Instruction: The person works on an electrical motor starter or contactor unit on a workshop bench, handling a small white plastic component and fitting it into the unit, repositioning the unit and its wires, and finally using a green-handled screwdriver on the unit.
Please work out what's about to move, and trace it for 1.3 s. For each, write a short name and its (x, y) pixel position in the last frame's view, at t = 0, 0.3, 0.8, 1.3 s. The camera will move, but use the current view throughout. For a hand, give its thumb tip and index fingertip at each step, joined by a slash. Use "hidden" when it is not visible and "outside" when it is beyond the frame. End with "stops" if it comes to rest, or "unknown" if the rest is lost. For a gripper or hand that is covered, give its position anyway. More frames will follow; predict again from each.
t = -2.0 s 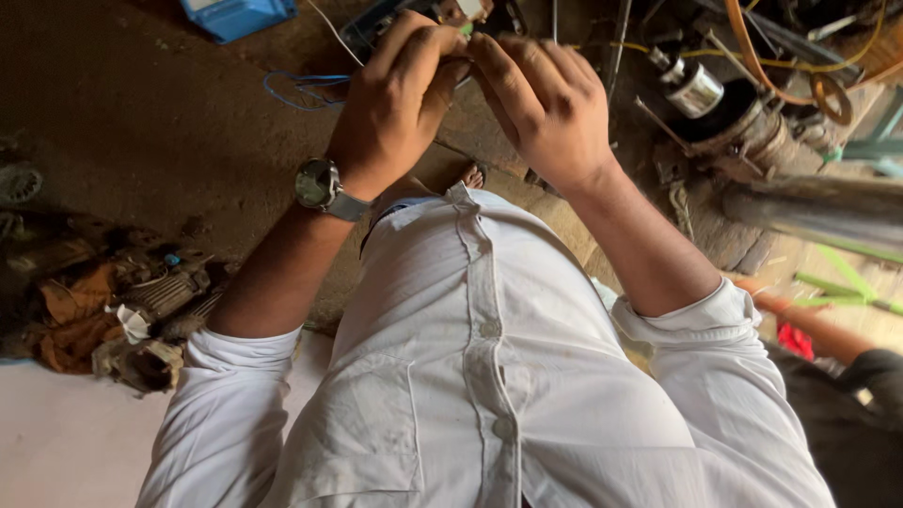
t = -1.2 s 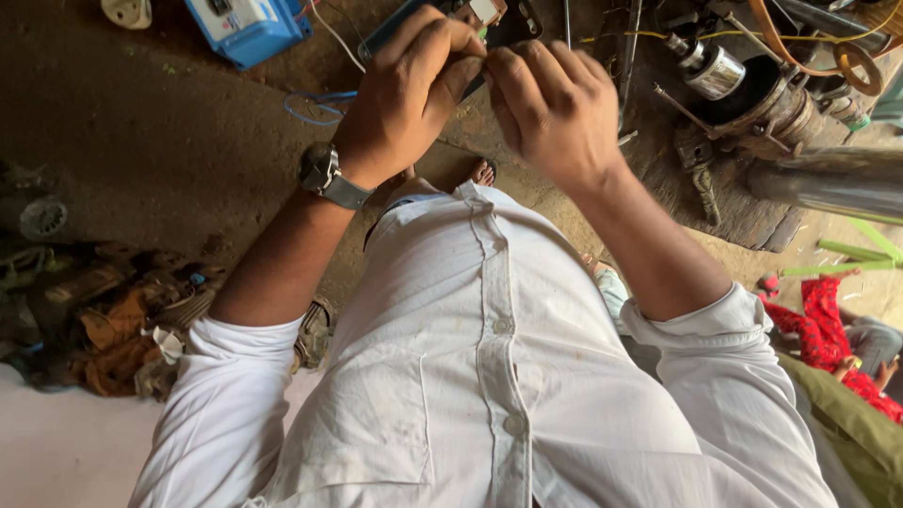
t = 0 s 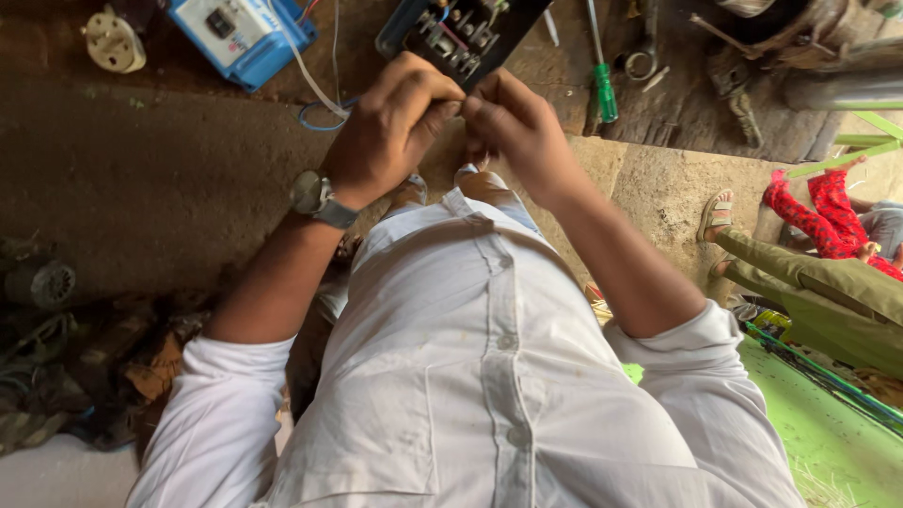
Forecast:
white wire: (308, 73) (306, 87) (301, 105) (291, 126)
left hand: (452, 106)/(452, 92) (443, 106)/(442, 93) (422, 120)/(417, 110) (396, 139)/(404, 119)
right hand: (469, 111)/(472, 105) (466, 124)/(470, 105) (442, 133)/(442, 115) (431, 122)/(439, 130)

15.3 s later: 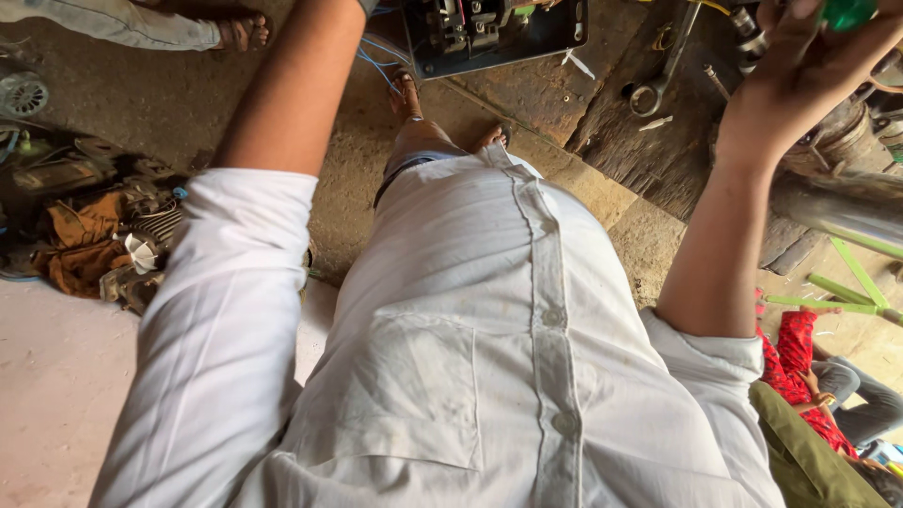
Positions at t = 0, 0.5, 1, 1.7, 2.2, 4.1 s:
green-handled screwdriver: (844, 13) (657, 56) (655, 93) (698, 119) (705, 119) (727, 105)
white wire: hidden hidden hidden (516, 63) (504, 47) hidden
right hand: (808, 19)/outside (645, 82)/(675, 70) (649, 126)/(670, 97) (692, 131)/(713, 119) (697, 127)/(719, 114) (721, 120)/(744, 106)

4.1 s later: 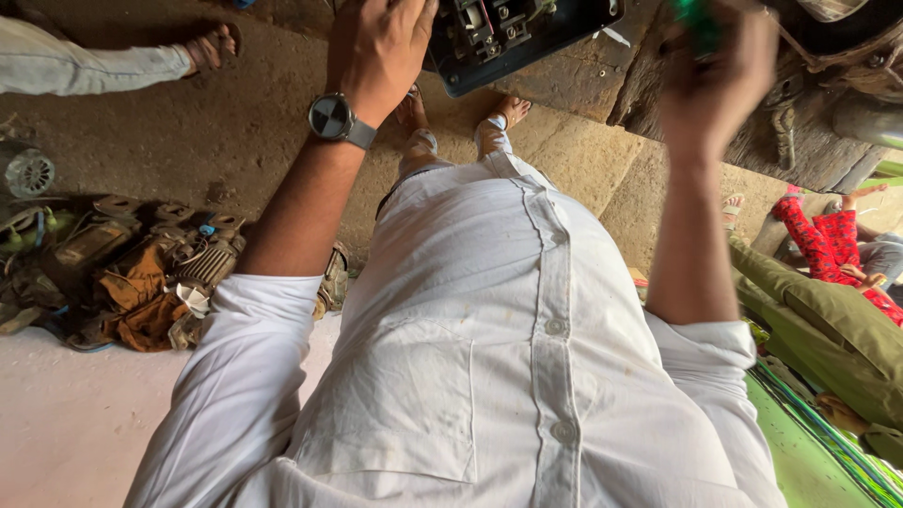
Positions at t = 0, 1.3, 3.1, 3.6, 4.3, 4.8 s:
green-handled screwdriver: (690, 14) (713, 37) (756, 29) (621, 28) (595, 19) (739, 22)
black motor starter unit: (511, 31) (529, 43) hidden hidden (529, 43) (537, 28)
white wire: hidden (358, 33) hidden hidden (352, 5) outside
right hand: (687, 33)/(708, 12) outside/(797, 66) outside/(777, 28) outside/(773, 55) outside/(803, 23) outside/(784, 9)

